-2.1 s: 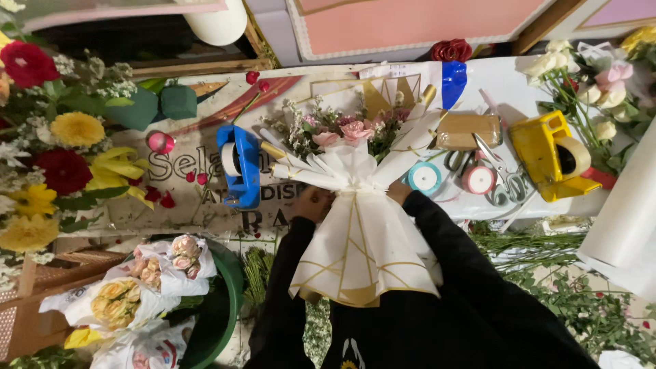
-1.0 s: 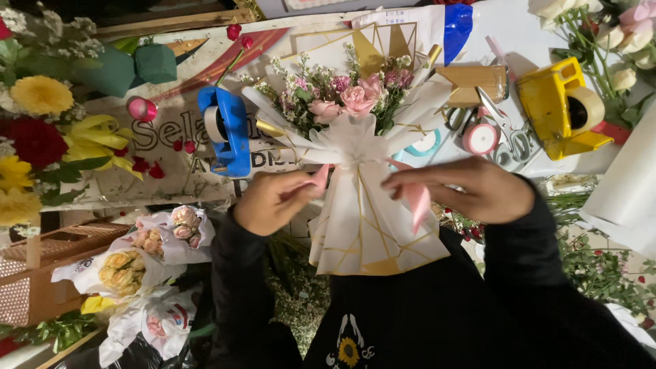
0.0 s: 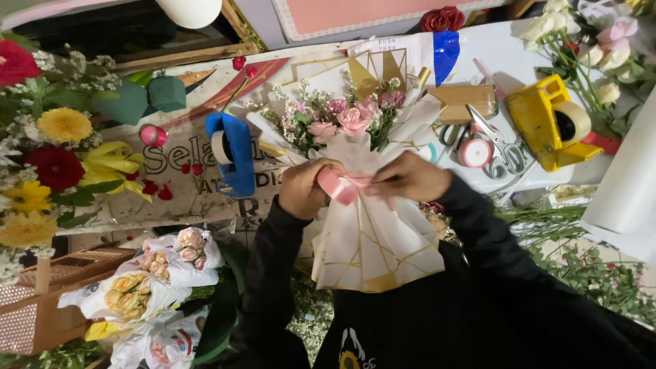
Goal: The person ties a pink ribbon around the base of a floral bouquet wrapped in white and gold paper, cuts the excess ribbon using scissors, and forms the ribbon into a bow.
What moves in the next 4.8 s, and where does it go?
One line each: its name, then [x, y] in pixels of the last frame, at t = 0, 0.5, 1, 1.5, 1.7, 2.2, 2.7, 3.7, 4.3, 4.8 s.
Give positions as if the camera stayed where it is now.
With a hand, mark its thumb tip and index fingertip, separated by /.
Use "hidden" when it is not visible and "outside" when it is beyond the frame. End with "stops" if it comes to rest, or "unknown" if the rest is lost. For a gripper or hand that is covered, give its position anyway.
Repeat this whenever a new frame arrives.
shorter pink ribbon strip: [346, 184] [357, 180] [366, 173] [362, 181] [366, 182] [363, 185] [355, 186] [403, 184] [377, 189] [371, 186]
left hand: [337, 170]/[346, 175] [355, 174]/[365, 180] [299, 187]/[309, 187] [255, 182]/[263, 190] [271, 179]/[276, 186] [321, 191]/[323, 190] [286, 182]/[301, 176] [294, 193]/[288, 189] [289, 177]/[291, 170] [289, 168]/[297, 178]
right hand: [375, 186]/[374, 192] [372, 173]/[342, 157] [458, 153]/[467, 143] [479, 132]/[480, 129] [480, 139]/[490, 131] [395, 169]/[396, 177] [410, 165]/[398, 180] [390, 193]/[395, 197] [377, 191]/[365, 182] [373, 194]/[384, 190]

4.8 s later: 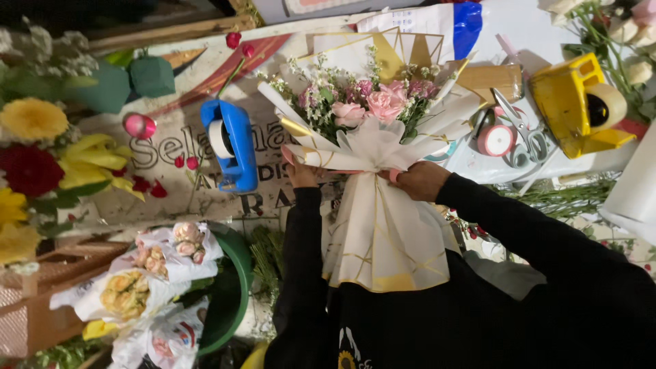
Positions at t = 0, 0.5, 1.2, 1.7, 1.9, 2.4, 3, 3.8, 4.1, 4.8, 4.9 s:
shorter pink ribbon strip: [383, 174] [380, 174] [385, 173] [377, 183] [376, 179] [376, 183] [383, 179] [383, 181] [380, 179] [373, 189] [374, 186]
left hand: [293, 156]/[301, 167] [352, 171]/[340, 166] [379, 188]/[381, 182] [347, 176]/[351, 179] [391, 174]/[383, 172] [374, 181]/[377, 172] [371, 184]/[370, 175] [381, 183]/[378, 175] [381, 178]/[379, 172] [376, 176]/[375, 168] [373, 178]/[375, 163]
right hand: [391, 186]/[402, 181] [394, 186]/[406, 186] [389, 188]/[393, 188] [355, 237]/[348, 234] [364, 207]/[357, 194] [380, 158]/[381, 164] [395, 173]/[399, 165] [378, 184]/[379, 177] [375, 180]/[378, 172] [378, 167]/[376, 155] [378, 170]/[373, 160]

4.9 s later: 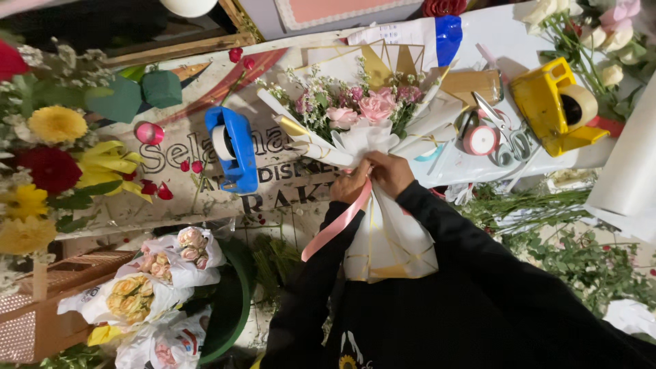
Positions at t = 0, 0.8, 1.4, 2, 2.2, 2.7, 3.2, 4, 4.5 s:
flower bouquet in white and gold paper: [368, 154] [369, 161] [366, 165] [366, 165] [367, 163] [359, 166] stops
shorter pink ribbon strip: [367, 182] [371, 174] [366, 174] [365, 174] [366, 173] [371, 173] [375, 172] [417, 177] [417, 177]
pink ribbon spool: [482, 139] [482, 139] [482, 139] [482, 139] [482, 139] [482, 139] [477, 140] [535, 267] outside
left hand: [366, 176]/[368, 163] [368, 180]/[363, 177] [353, 173]/[352, 173] [333, 175]/[337, 182] [329, 179]/[332, 184] [423, 243]/[423, 248] [441, 311]/[430, 309] [515, 279]/[497, 237] [331, 219]/[331, 216]
right hand: [371, 169]/[366, 159] [404, 184]/[402, 168] [411, 175]/[418, 179] [416, 168]/[422, 176] [420, 169]/[425, 179] [382, 114]/[378, 80] [465, 151]/[483, 130] [545, 285]/[523, 254] outside

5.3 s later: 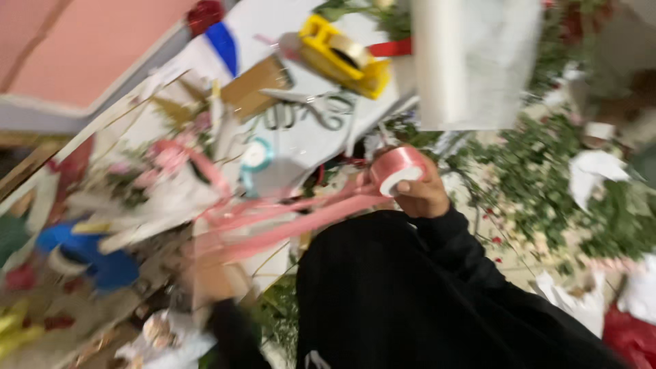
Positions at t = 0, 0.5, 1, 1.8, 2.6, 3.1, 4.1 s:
pink ribbon spool: [399, 171] [365, 192] [352, 200] [305, 132] stops
grey-handled scissors: [314, 103] [314, 103] [314, 103] [316, 100] [366, 192] [338, 177] [334, 174]
long pink ribbon strip: [297, 223] [284, 205] [255, 211] [316, 183] [309, 187] [313, 191] [318, 195]
left hand: [333, 213]/[335, 205] [366, 215]/[363, 201] [289, 228]/[281, 205] [330, 177]/[320, 173] [314, 195]/[318, 204] [319, 200]/[320, 212] [324, 207]/[324, 217]
right hand: [402, 189]/[388, 163] [381, 206]/[369, 178] [355, 207]/[345, 182] [338, 120]/[341, 105] [383, 197]/[377, 216] [356, 186]/[349, 201] [359, 183]/[348, 204]

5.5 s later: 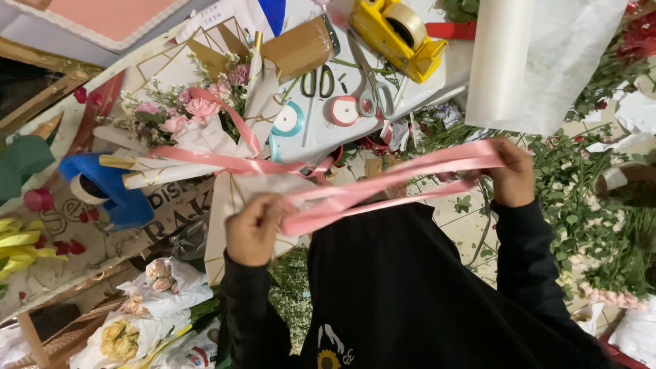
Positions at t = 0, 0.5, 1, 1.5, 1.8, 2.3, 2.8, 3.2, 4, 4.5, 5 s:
long pink ribbon strip: [384, 182] [370, 192] [407, 195] [410, 180] [374, 191] [372, 186] [334, 165] [384, 174] [366, 198] [318, 178] [365, 185]
left hand: [275, 205]/[282, 203] [225, 220]/[224, 200] [353, 228]/[357, 200] [371, 218]/[368, 224] [378, 204]/[378, 208] [367, 216]/[369, 219] [301, 156]/[310, 147] [405, 204]/[407, 204] [367, 213]/[373, 210] [246, 193]/[261, 182] [364, 188]/[371, 184]
right hand: [484, 159]/[476, 148] [514, 167]/[504, 169] [470, 170]/[462, 169] [439, 159]/[437, 150] [379, 204]/[385, 162] [377, 169]/[372, 160] [366, 191]/[361, 183] [391, 205]/[404, 161] [365, 206]/[367, 209] [373, 179]/[371, 176] [378, 197]/[373, 157]

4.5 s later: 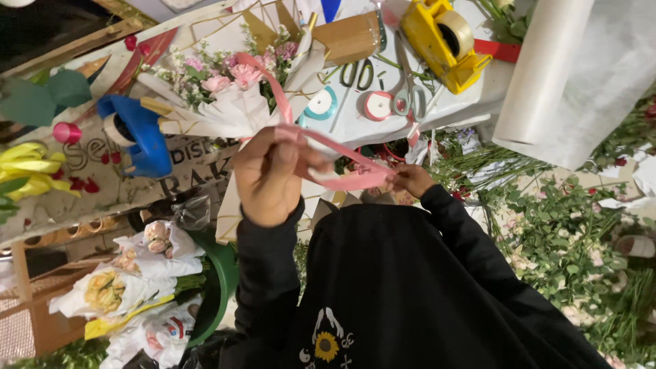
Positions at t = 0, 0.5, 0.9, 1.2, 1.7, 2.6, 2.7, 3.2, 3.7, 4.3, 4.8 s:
long pink ribbon strip: [343, 162] [386, 178] [383, 193] [346, 167] [373, 163] [377, 193] [371, 189] [362, 190] [360, 177] [355, 149] [394, 186]
left hand: [288, 145]/[302, 140] [383, 182]/[390, 180] [396, 186]/[403, 192] [310, 140]/[320, 140] [373, 163]/[376, 163] [387, 178]/[379, 196] [379, 179]/[367, 197] [357, 196]/[350, 207] [356, 169]/[362, 160] [360, 151]/[370, 156] [395, 196]/[381, 214]
right hand: [390, 180]/[388, 178] [399, 189]/[401, 151] [380, 201]/[377, 182] [386, 183]/[381, 177] [381, 189]/[383, 160] [376, 193]/[370, 163] [376, 187]/[383, 140] [403, 153]/[398, 146] [366, 183]/[360, 179] [374, 200]/[368, 178] [411, 165]/[412, 124]

